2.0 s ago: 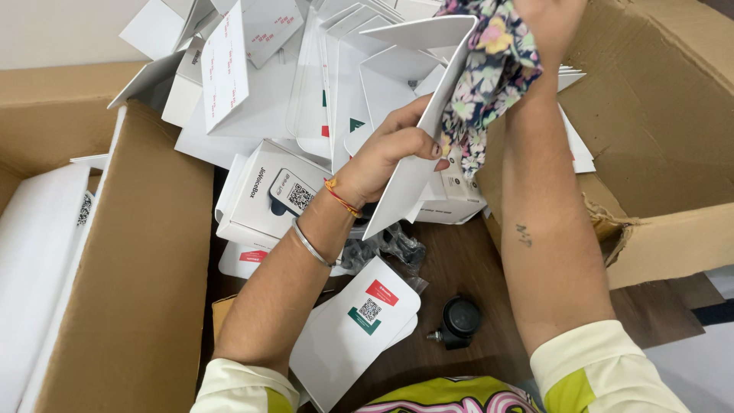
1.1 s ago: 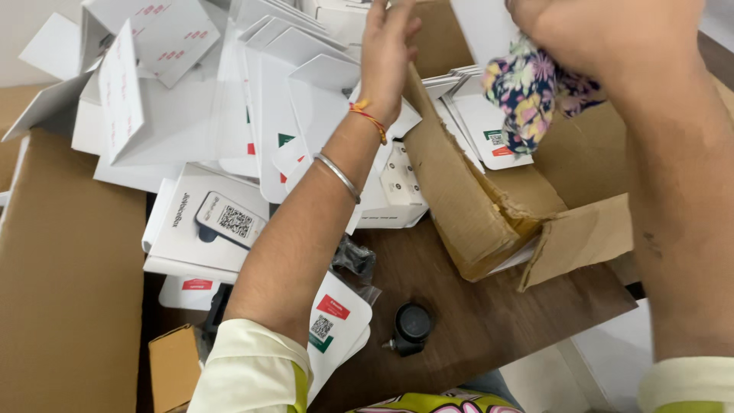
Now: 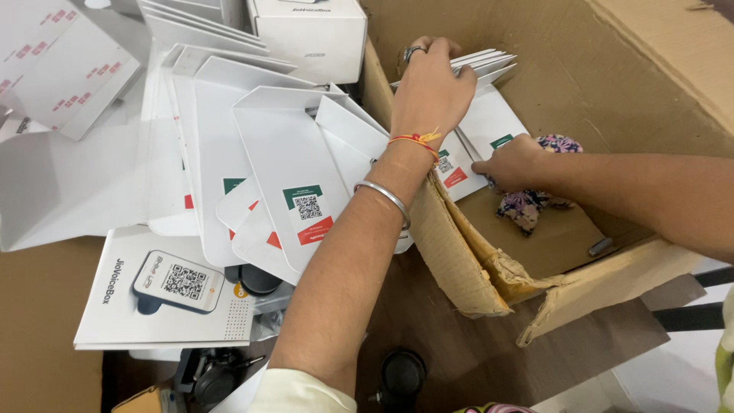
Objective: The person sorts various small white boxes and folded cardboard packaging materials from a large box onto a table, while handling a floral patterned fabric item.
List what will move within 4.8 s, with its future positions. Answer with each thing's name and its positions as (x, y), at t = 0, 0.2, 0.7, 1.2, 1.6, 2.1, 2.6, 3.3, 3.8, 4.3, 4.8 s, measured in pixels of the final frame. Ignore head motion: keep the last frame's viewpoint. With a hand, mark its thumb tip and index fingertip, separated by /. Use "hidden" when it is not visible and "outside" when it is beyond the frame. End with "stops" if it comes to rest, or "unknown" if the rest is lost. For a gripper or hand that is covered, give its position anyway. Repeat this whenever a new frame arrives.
navy floral cloth: (537, 184) (537, 178) (529, 127) (273, 291) (260, 260) (285, 196) (339, 165) (285, 202) (426, 133) (275, 244) (198, 270)
white folded QR stand: (490, 117) (489, 119) (452, 211) stops
white folded QR stand: outside outside outside outside outside outside (148, 212) (153, 225) (142, 192) (186, 279) (127, 180)
white folded QR stand: (333, 407) (333, 407) (333, 407) (333, 407) (330, 404) outside (173, 214) (172, 227) (68, 217) stops
left hand: (465, 67)/(453, 50) (464, 63)/(459, 46) (335, 153)/(350, 135) (313, 354)/(315, 329) outside/(316, 339) outside (219, 228)/(281, 202) (166, 286)/(209, 229) (142, 213)/(144, 176) (99, 180)/(193, 144) (28, 182)/(181, 141)
right hand: (501, 190)/(481, 170) (507, 187)/(485, 166) (485, 116)/(493, 65) (250, 256)/(232, 229) (242, 302)/(214, 229) (279, 171)/(287, 141) (332, 122)/(359, 101) (277, 183)/(274, 153) (447, 144)/(530, 112) (259, 187)/(278, 152) (248, 292)/(158, 275)

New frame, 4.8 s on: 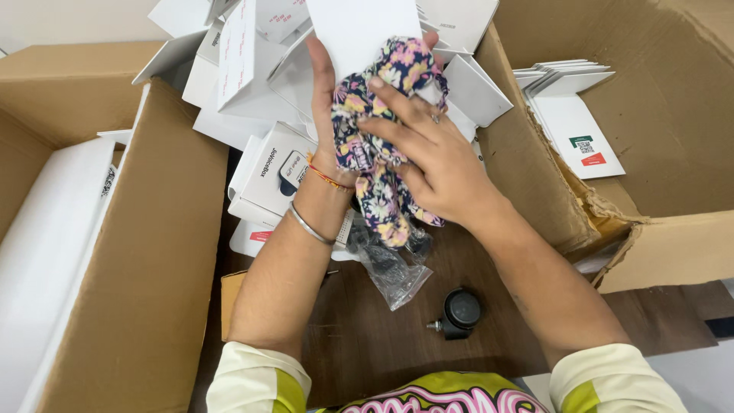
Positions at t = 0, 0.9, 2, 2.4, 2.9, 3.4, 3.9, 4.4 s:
navy floral cloth: (384, 132) (351, 66) (394, 147) (352, 78) (375, 92) (444, 180) (438, 152) (463, 148)
white folded QR stand: (365, 52) (368, 89) (364, 75) (367, 89) (360, 67) (440, 84) (401, 131) (419, 152)
left hand: (304, 41)/(409, 29) (337, 67)/(365, 46) (316, 67)/(385, 54) (318, 68)/(360, 46) (319, 61)/(380, 52) (417, 98)/(428, 103) (330, 103)/(382, 111) (370, 87)/(402, 131)
right hand: (405, 163)/(365, 124) (349, 80)/(354, 28) (395, 185)/(391, 144) (360, 81)/(354, 31) (369, 126)/(376, 79) (456, 194)/(461, 166) (507, 145)/(492, 108) (516, 94)/(498, 115)

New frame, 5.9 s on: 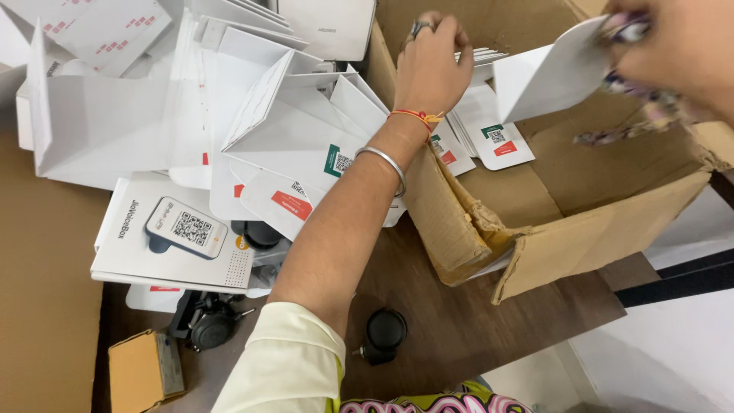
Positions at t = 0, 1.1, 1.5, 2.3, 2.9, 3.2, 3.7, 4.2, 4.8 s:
navy floral cloth: hidden (492, 167) (492, 147) (368, 57) (339, 153) (331, 190) (237, 176) (221, 158) (231, 121)
white folded QR stand: hidden (483, 109) (478, 116) (463, 134) stops
white folded QR stand: (304, 143) (304, 143) (304, 143) (304, 143) (293, 125) (290, 153) (262, 201) (282, 147) (267, 169)
white folded QR stand with taped base: hidden hidden hidden hidden hidden hidden (245, 132) (275, 126) (284, 103)
left hand: (469, 48)/(458, 40) (454, 71)/(442, 70) (491, 52)/(456, 59) (336, 108)/(289, 43) (239, 129)/(230, 129) (218, 119)/(210, 109) (165, 134)/(136, 141) (188, 119)/(171, 103) (187, 119)/(169, 104)

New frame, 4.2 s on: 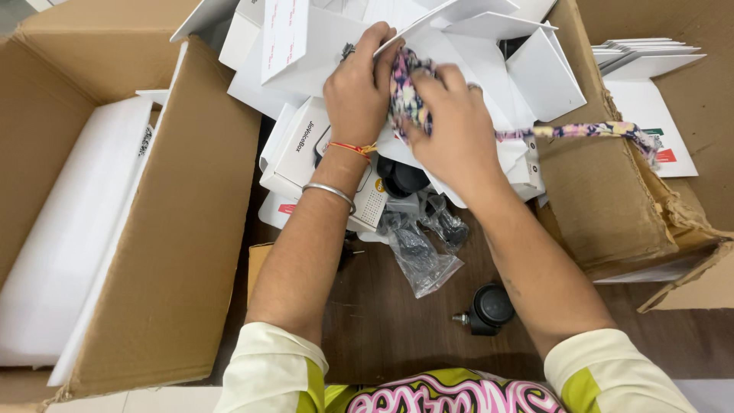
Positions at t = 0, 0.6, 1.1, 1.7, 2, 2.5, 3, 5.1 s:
navy floral cloth: (411, 92) (421, 61) (451, 134) (408, 94) (432, 164) (522, 127) (601, 50) (492, 273)
white folded QR stand: (442, 98) (421, 117) (425, 98) (422, 97) (422, 101) (438, 115) (436, 127) (709, 32)
white folded QR stand with taped base: (470, 69) (491, 47) (481, 62) (470, 68) (472, 79) (496, 89) stops
left hand: (392, 48)/(384, 29) (391, 48)/(385, 29) (390, 44)/(383, 25) (387, 49)/(378, 30) (387, 51)/(376, 32) (392, 60)/(404, 42) (400, 19)/(401, 30) outside
right hand: (408, 125)/(417, 77) (428, 93)/(441, 56) (461, 148)/(480, 122) (422, 137)/(404, 89) (460, 199)/(441, 154) (537, 156)/(564, 115) (620, 47)/outside (706, 122)/outside

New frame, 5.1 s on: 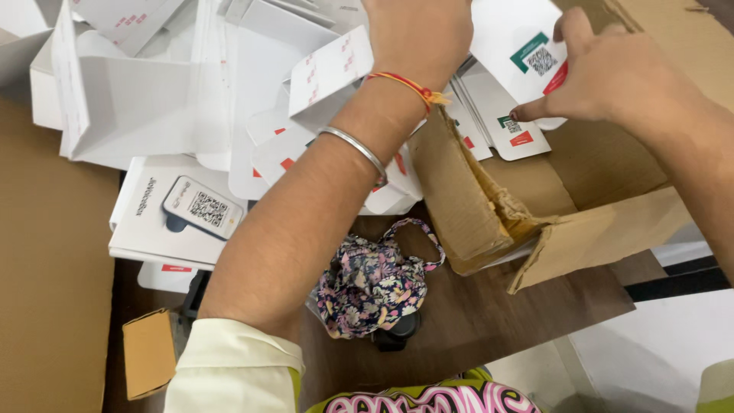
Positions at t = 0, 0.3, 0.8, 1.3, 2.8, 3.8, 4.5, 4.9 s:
navy floral cloth: (369, 287) (369, 287) (369, 287) (369, 287) (242, 231) (94, 229) (177, 130) (88, 212)
white folded QR stand: (522, 40) (556, 112) (526, 109) (524, 125) hidden hidden hidden hidden
white QR stand with red-printed tape: (132, 103) (132, 103) (132, 103) (132, 103) (162, 106) (133, 154) (148, 173) (86, 155)
left hand: (450, 3)/(450, 11) (519, 38)/(512, 6) (481, 100)/(469, 93) (508, 75)/(501, 64) (95, 152)/(55, 134) outside outside/(11, 133) outside
right hand: (526, 124)/(579, 39) (538, 157)/(570, 122) (514, 158)/(533, 132) (504, 114)/(523, 94) (258, 229)/(222, 194) (132, 291)/(87, 251) (168, 181)/(145, 130) (163, 269)/(100, 245)

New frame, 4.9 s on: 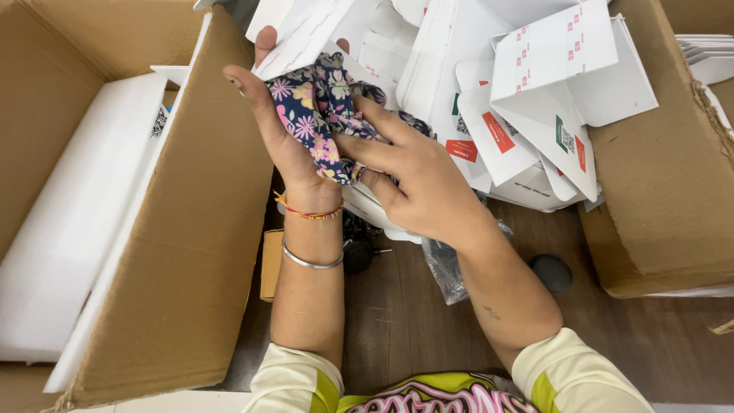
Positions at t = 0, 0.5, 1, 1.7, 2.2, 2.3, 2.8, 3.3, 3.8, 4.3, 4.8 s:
navy floral cloth: (321, 112) (339, 115) (323, 113) (449, 143) (407, 61) (345, 85) (415, 64) (402, 198) (420, 178) (333, 146) (349, 131)
white QR stand with red-printed tape: (315, 69) (290, 79) (268, 103) (281, 84) (231, 80) (248, 86) (284, 128) (384, 56) (385, 61) (243, 81) (99, 101)
left hand: (232, 81)/(280, 33) (194, 118)/(240, 68) (164, 117)/(225, 75) (130, 117)/(201, 17) (153, 162)/(170, 68) (226, 164)/(257, 93) (252, 214)/(272, 114) (414, 191)/(348, 75) (426, 173)/(345, 57) unknown
right hand: (373, 173)/(343, 137) (395, 176)/(363, 126) (355, 234)/(341, 127) (426, 115)/(428, 96) (403, 114)/(423, 70) (362, 158)/(354, 113) (370, 161)/(402, 78) (364, 130)/(367, 111) (419, 98)/(409, 103) (368, 148)/(359, 136) (349, 163)/(368, 137)

